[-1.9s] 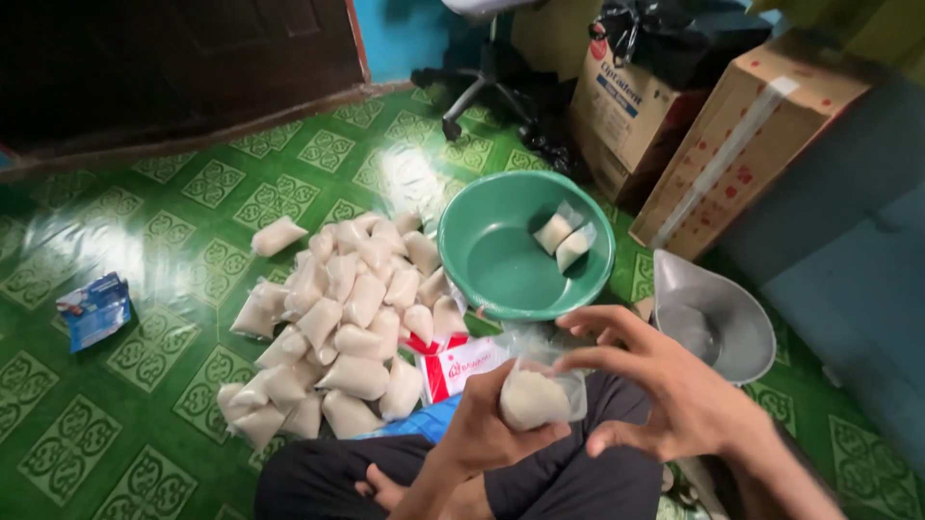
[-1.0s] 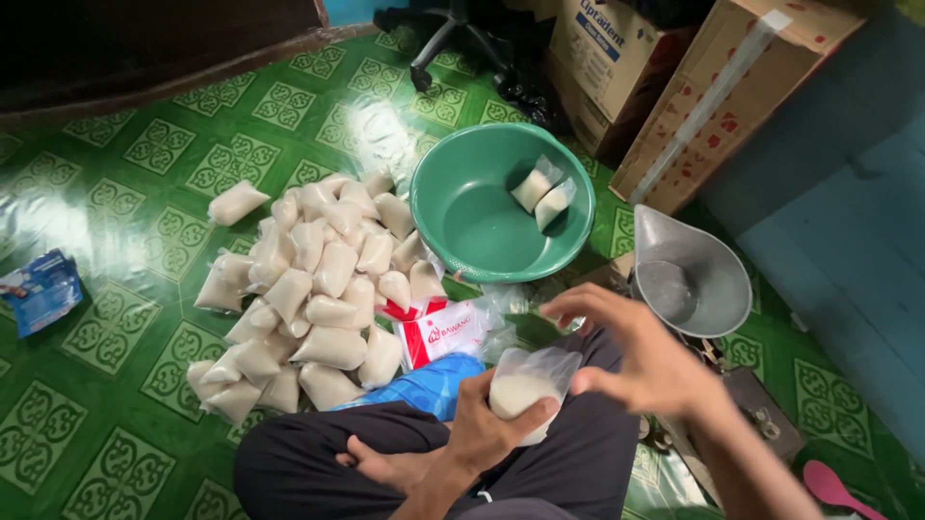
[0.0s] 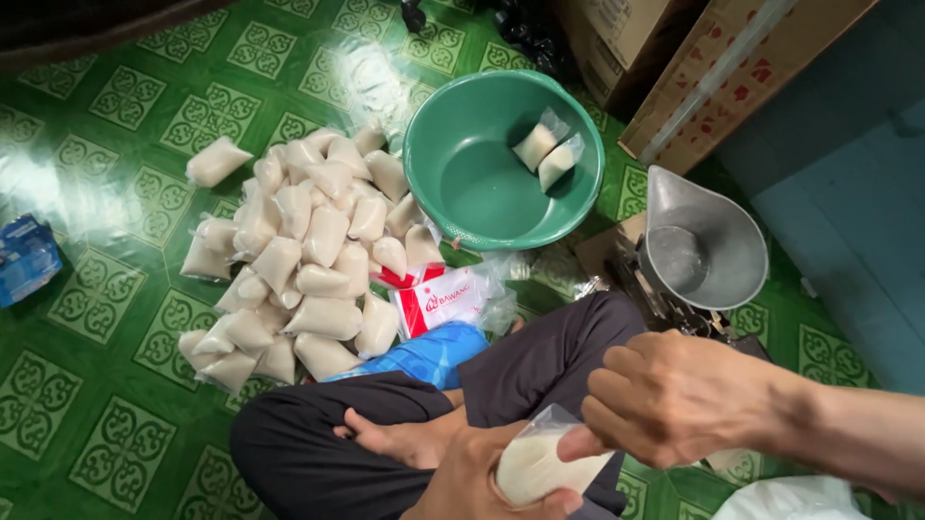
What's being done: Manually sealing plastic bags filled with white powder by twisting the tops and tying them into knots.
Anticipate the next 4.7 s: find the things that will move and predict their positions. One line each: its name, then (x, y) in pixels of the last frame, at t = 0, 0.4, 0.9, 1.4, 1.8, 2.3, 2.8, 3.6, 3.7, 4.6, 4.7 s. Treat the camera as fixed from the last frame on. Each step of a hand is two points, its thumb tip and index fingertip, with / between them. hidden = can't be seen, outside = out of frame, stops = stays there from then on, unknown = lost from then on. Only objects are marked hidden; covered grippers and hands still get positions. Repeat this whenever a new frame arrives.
clear plastic bag of white powder: (543, 462) (528, 390) (550, 359) (518, 390) (512, 387) (511, 404) (547, 447) (608, 354) (618, 341) (637, 350) (640, 346)
left hand: (563, 502)/(559, 459) (554, 411)/(534, 383) (570, 409)/(519, 336) (546, 431)/(520, 376) (550, 419)/(536, 370) (553, 418)/(538, 389) (569, 478)/(564, 443) (637, 387)/(628, 317) (637, 382)/(628, 301) (623, 374)/(619, 331) (600, 373)/(600, 351)
right hand: (560, 435)/(628, 422) (634, 401)/(575, 307) (582, 361)/(539, 351) (542, 339)/(517, 338) (546, 378)/(559, 374) (494, 364)/(540, 369) (540, 397)/(599, 403) (643, 346)/(636, 350) (647, 346)/(638, 350) (658, 338)/(649, 339) (655, 340)/(648, 341)

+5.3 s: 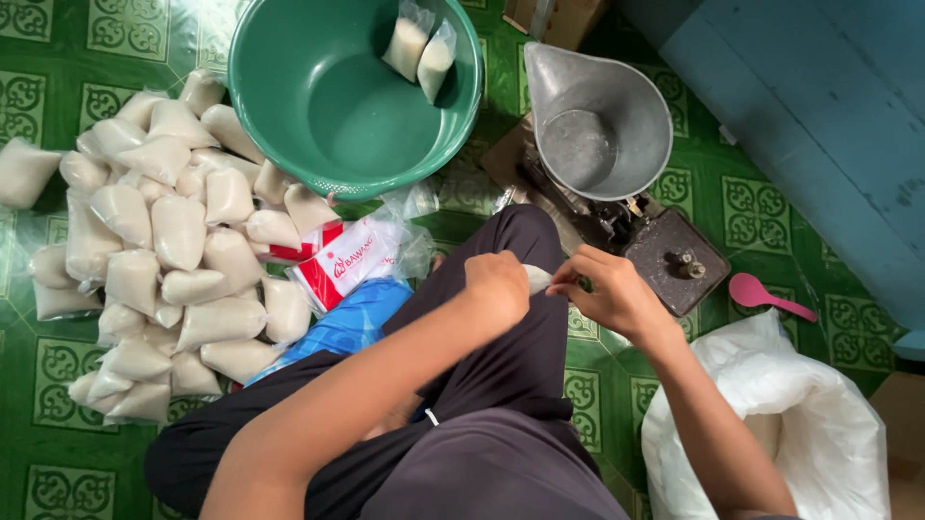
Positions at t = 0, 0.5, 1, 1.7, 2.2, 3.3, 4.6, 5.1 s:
clear plastic bag of white powder: (533, 279) (531, 279) (530, 271) (532, 308) (532, 327) (528, 313) (536, 288) (654, 342)
left hand: (512, 285)/(507, 281) (505, 281)/(507, 288) (517, 284)/(500, 269) (503, 294)/(501, 301) (504, 318)/(509, 321) (522, 304)/(526, 335) (532, 288)/(520, 316) (665, 284)/(652, 299)
right hand: (555, 289)/(557, 282) (540, 285)/(539, 259) (549, 282)/(550, 278) (543, 304)/(551, 297) (555, 322)/(547, 314) (539, 308)/(558, 323) (543, 305)/(539, 319) (566, 264)/(572, 281)

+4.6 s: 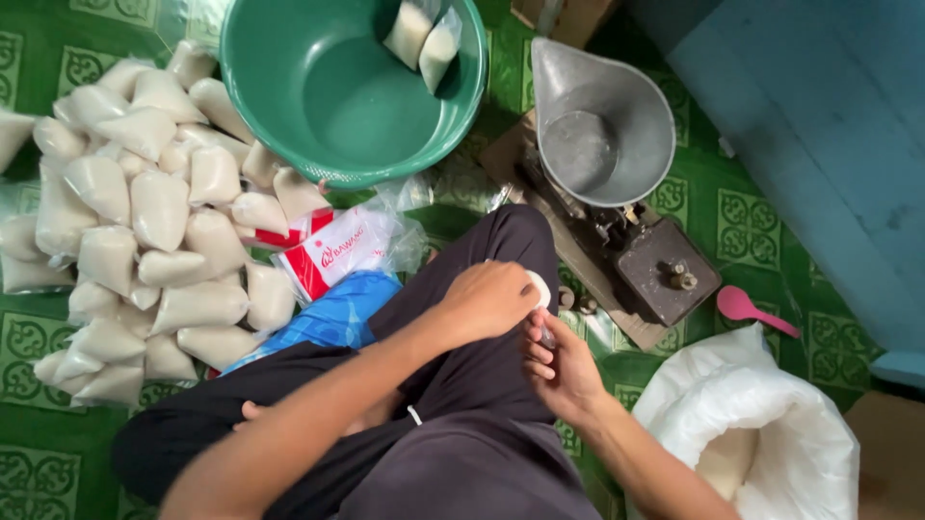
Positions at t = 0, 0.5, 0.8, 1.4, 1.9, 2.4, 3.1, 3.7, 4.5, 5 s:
clear plastic bag of white powder: (536, 292) (657, 346) (852, 434) (594, 419) (549, 369) (533, 304) (687, 430) (540, 299) (532, 286) (533, 284)
left hand: (533, 291)/(520, 319) (669, 290)/(656, 305) (725, 430)/(736, 441) (548, 409)/(526, 401) (545, 348)/(502, 359) (535, 306)/(506, 333) (617, 410)/(595, 397) (532, 286)/(520, 301) (529, 290)/(535, 283) (533, 271)/(524, 271)
right hand: (542, 309)/(538, 323) (572, 267)/(577, 284) (662, 318)/(649, 349) (608, 337)/(589, 340) (586, 332)/(599, 339) (557, 303)/(577, 331) (593, 345)/(596, 334) (564, 289)/(569, 310) (553, 284)/(540, 275) (541, 271)/(545, 264)

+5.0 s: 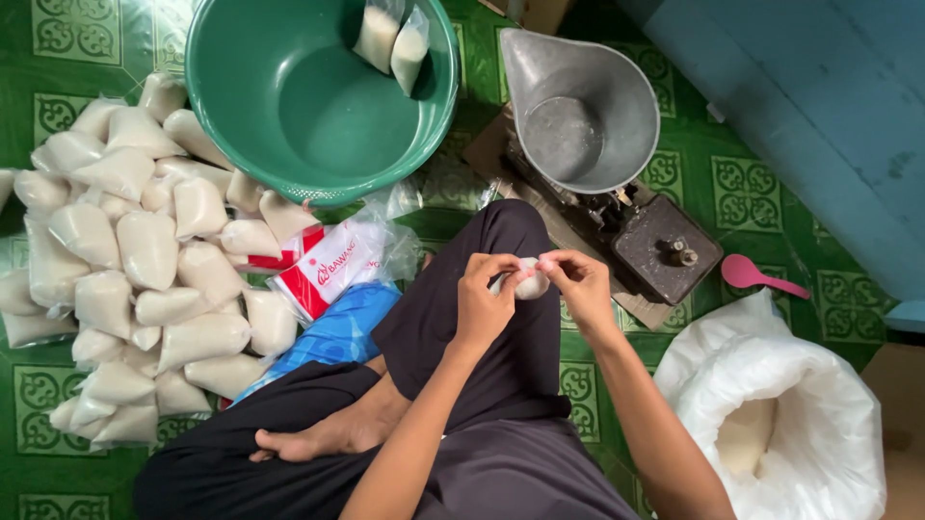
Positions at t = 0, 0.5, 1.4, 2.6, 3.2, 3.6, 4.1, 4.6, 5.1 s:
left hand: (527, 269)/(518, 270) (528, 275)/(515, 263) (522, 282)/(520, 271) (523, 288)/(504, 285) (503, 282)/(498, 298) (511, 278)/(500, 295) (519, 271)/(513, 286) (529, 280)/(514, 276) (522, 283)/(515, 258)
right hand: (537, 266)/(540, 258) (534, 272)/(530, 265) (535, 283)/(536, 281) (531, 282)/(535, 282) (537, 276)/(538, 278) (541, 272)/(546, 276) (534, 265)/(541, 279) (526, 278)/(529, 269) (531, 275)/(531, 270)

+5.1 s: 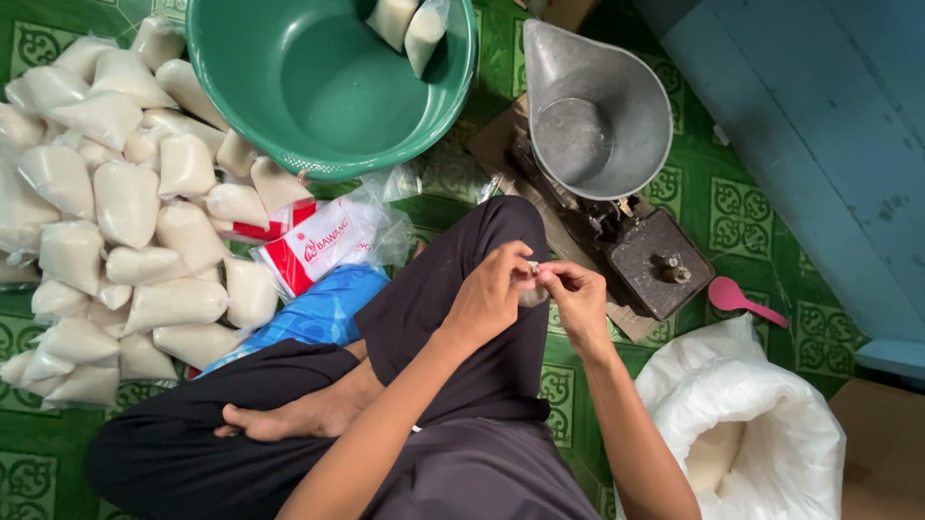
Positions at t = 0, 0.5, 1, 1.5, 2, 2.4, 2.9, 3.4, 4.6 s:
clear plastic bag of white powder: (532, 287) (527, 286) (527, 279) (528, 273) (532, 279) (525, 281) (517, 277) (454, 303) (48, 416)
left hand: (531, 281)/(527, 256) (522, 280)/(519, 253) (529, 283)/(528, 262) (530, 283)/(535, 281) (522, 286)/(517, 288) (511, 274)/(509, 269) (501, 266)/(498, 256) (372, 410)/(361, 395) (260, 412)/(246, 400)
right hand: (536, 275)/(537, 271) (551, 279)/(533, 285) (540, 294)/(543, 287) (532, 282)/(538, 296) (537, 281)/(535, 289) (533, 284)/(536, 292) (498, 301)/(532, 259) (483, 297)/(431, 295) (339, 414)/(329, 400)

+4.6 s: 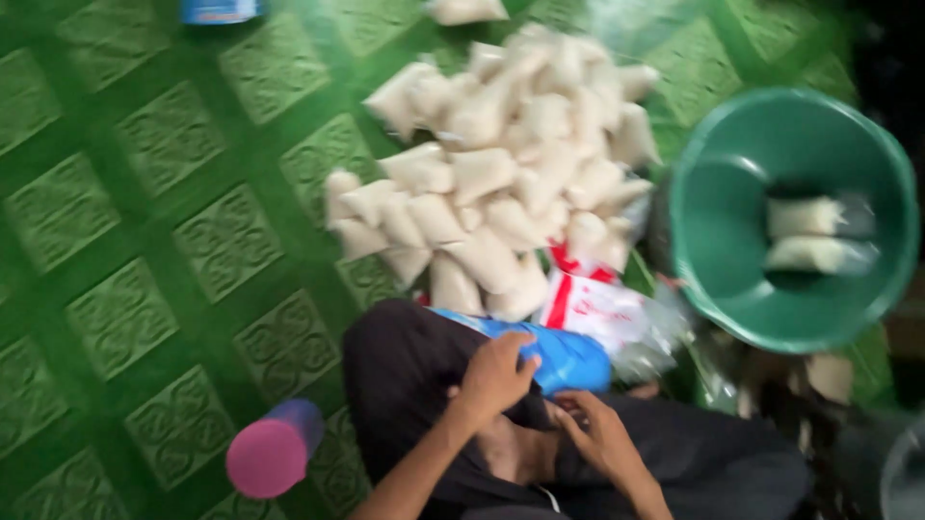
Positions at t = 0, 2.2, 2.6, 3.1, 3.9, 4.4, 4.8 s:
clear plastic bag of white powder: (812, 256) (821, 277) (776, 396) (716, 450) (695, 489) outside outside
left hand: (534, 359)/(528, 338) (610, 359)/(605, 354) outside/(892, 389) outside outside outside outside
right hand: (561, 417)/(558, 398) outside outside outside outside outside outside

